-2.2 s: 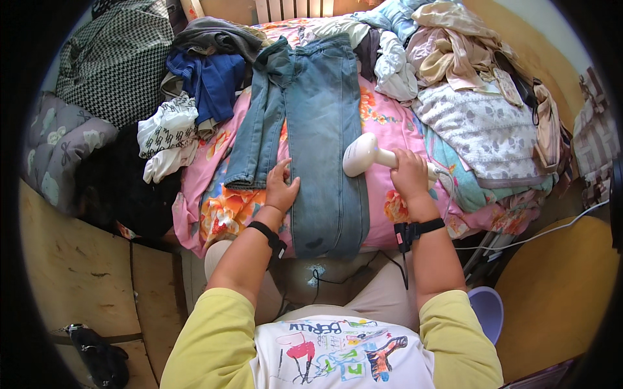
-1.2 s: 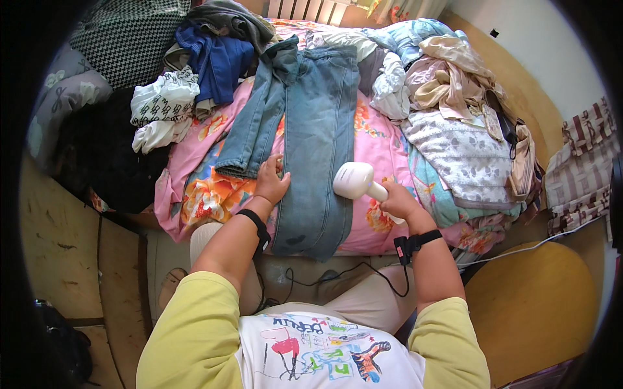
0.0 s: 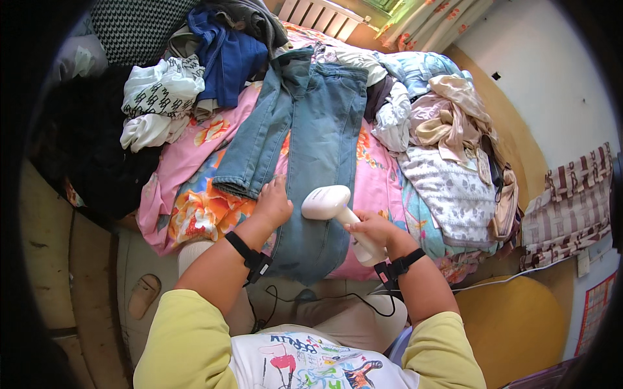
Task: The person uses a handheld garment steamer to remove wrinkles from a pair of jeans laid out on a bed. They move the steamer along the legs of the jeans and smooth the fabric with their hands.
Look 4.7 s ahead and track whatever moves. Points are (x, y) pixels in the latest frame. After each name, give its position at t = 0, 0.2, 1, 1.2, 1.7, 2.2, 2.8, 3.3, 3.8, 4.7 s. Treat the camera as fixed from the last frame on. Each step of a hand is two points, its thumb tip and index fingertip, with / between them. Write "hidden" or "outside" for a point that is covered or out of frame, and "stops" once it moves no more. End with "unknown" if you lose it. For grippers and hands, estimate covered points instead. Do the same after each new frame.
white handheld garment steamer: (342, 214) (344, 190) (343, 218) (339, 225) (336, 244) (326, 200) (325, 216) (328, 246) (322, 254) (323, 235)
left hand: (286, 199)/(281, 174) (289, 200)/(283, 177) (288, 193)/(281, 176) (287, 193)/(282, 174) (287, 193)/(282, 173) (282, 190)/(280, 177) (283, 184)/(275, 176) (284, 184)/(276, 178) (281, 179)/(276, 172) (269, 156)/(267, 162)
right hand: (346, 228)/(343, 221) (345, 198)/(343, 201) (335, 223)/(338, 225) (339, 228)/(333, 232) (338, 246)/(334, 251) (328, 197)/(322, 206) (327, 215)/(321, 221) (329, 251)/(325, 253) (325, 262)/(320, 261) (325, 239)/(321, 243)

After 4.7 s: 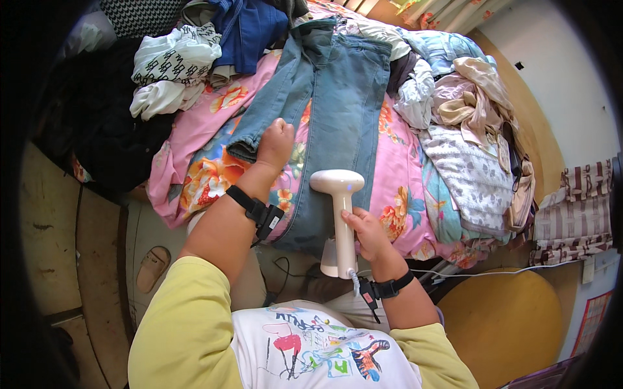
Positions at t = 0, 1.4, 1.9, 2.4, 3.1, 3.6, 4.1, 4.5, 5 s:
white handheld garment steamer: (342, 208) (341, 178) (357, 212) (365, 216) (373, 174) (371, 205) (369, 219) (372, 187) (388, 164)
left hand: (288, 124)/(286, 131) (296, 161)/(292, 152) (303, 167)/(296, 159) (309, 177)/(296, 163) stops
right hand: (344, 212)/(339, 217) (341, 178)/(335, 183) (357, 216)/(350, 219) (367, 218)/(359, 222) (376, 168)/(369, 175) (373, 206)/(364, 210) (370, 222)/(363, 224) (372, 190)/(367, 193) (386, 177)/(387, 171)

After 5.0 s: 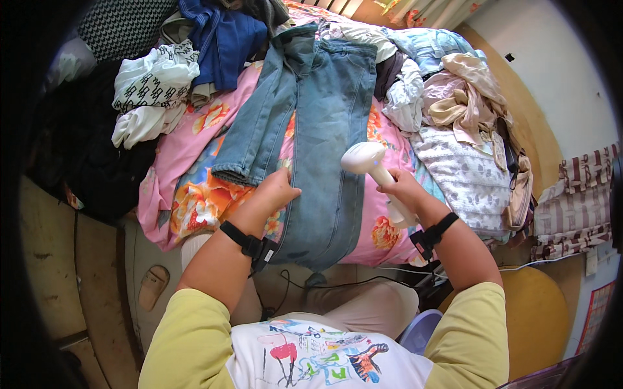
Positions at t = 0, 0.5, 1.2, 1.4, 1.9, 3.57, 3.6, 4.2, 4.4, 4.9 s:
white handheld garment steamer: (379, 174) (386, 176) (387, 197) (388, 177) (389, 166) (385, 187) (385, 189) (387, 196) (388, 175) (385, 195)
right hand: (378, 188)/(378, 181) (394, 189)/(388, 182) (399, 211)/(391, 202) (397, 192)/(392, 185) (397, 180)/(392, 173) (394, 202)/(385, 192) (394, 204)/(386, 194) (398, 209)/(389, 199) (395, 189)/(389, 181) (393, 208)/(385, 199)

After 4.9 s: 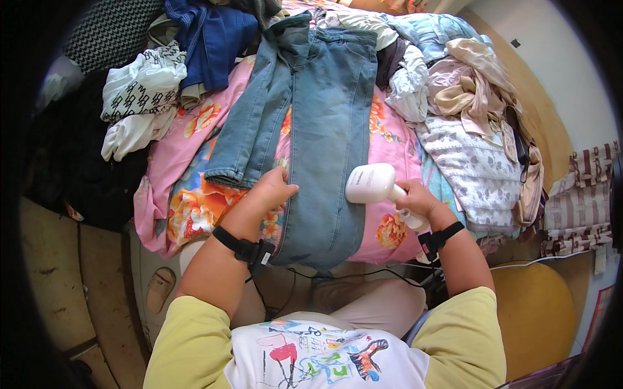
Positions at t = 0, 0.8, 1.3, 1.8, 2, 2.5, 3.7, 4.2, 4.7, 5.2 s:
white handheld garment steamer: (389, 191) (389, 209) (394, 168) (387, 201) (387, 212) (401, 203) (407, 168) stops
left hand: (297, 188)/(287, 181) (297, 186)/(287, 181) (297, 187)/(287, 181) (296, 186)/(286, 181) (298, 187)/(289, 181) (296, 186)/(286, 182) (297, 188)/(287, 182) (296, 188)/(286, 182) (295, 191)/(290, 191) (283, 190)/(279, 196)
right hand: (398, 205)/(390, 194) (399, 224)/(390, 211) (401, 183)/(395, 175) (398, 216)/(388, 205) (398, 227)/(389, 214) (407, 222)/(400, 208) (364, 162)/(361, 163) (357, 187)/(354, 187) (359, 203)/(357, 206) (350, 210)/(352, 213)

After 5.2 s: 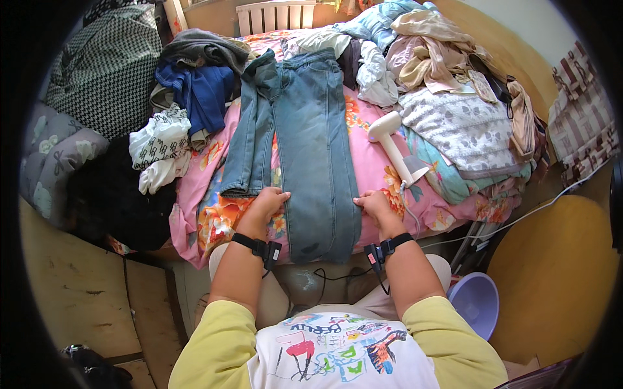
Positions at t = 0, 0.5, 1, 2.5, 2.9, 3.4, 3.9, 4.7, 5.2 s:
white handheld garment steamer: (391, 146) (391, 146) (391, 146) (358, 170) (344, 179) (343, 181) (343, 179) (334, 162) (333, 170)
blue denim jeans: (308, 134) (306, 148) (307, 135) stops
left hand: (290, 194)/(288, 200) (289, 216)/(286, 222) (277, 199)/(270, 197) (282, 176)/(280, 171) (276, 174)/(276, 169) stops
right hand: (353, 199)/(356, 201) (353, 224)/(356, 225) (369, 211)/(371, 210) (361, 182)/(361, 175) (350, 187)/(349, 184) (348, 190)/(348, 175) (345, 189)/(349, 181) (333, 160)/(340, 166) (332, 172)/(336, 174)

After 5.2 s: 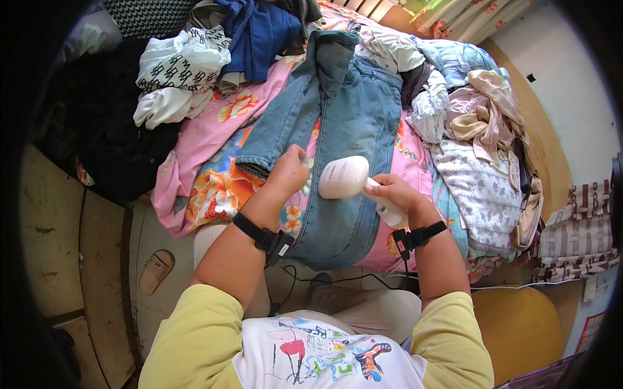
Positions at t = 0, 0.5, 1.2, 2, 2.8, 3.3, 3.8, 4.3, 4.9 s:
white handheld garment steamer: (364, 186) (360, 181) (372, 162) (366, 157) (365, 162) (387, 177) (402, 183) (404, 201) (401, 196)
left hand: (301, 165)/(301, 156) (293, 168)/(285, 151) (294, 167)/(287, 152) (296, 166)/(290, 154) (295, 166)/(292, 154) (309, 170)/(311, 159) (310, 176)/(315, 164) (310, 176)/(313, 165) (314, 185)/(325, 169)
right hand: (366, 190)/(364, 191) (361, 188)/(364, 190) (372, 165)/(372, 173) (365, 156)/(366, 166) (364, 164)/(367, 173) (386, 180)/(389, 187) (403, 184)/(400, 190) (406, 204)/(405, 211) (403, 198)/(401, 203)

